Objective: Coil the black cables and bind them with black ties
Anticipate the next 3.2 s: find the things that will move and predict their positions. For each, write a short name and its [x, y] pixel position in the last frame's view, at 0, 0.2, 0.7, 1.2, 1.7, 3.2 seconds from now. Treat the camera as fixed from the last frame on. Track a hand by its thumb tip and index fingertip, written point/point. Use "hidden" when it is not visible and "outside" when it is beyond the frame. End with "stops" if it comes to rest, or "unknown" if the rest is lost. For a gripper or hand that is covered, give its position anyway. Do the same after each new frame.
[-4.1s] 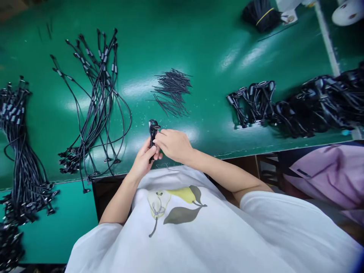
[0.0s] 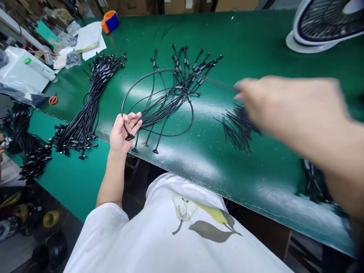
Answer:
black cable with gray sleeve: [156, 72] [187, 135] [193, 114] [195, 131] [178, 133] [211, 154]
left hand: [127, 116]/[131, 122] [178, 128]/[179, 133] [159, 117]/[167, 117] [178, 118]/[182, 124] [154, 114]/[162, 115] [212, 159]/[210, 161]

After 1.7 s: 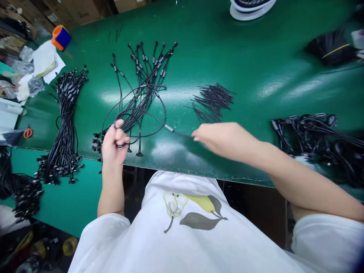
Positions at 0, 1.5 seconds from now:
black cable with gray sleeve: [142, 136] [179, 146]
left hand: [115, 124]/[123, 123] [181, 151]/[184, 152]
right hand: [195, 139]/[192, 141] [176, 135]/[180, 127]

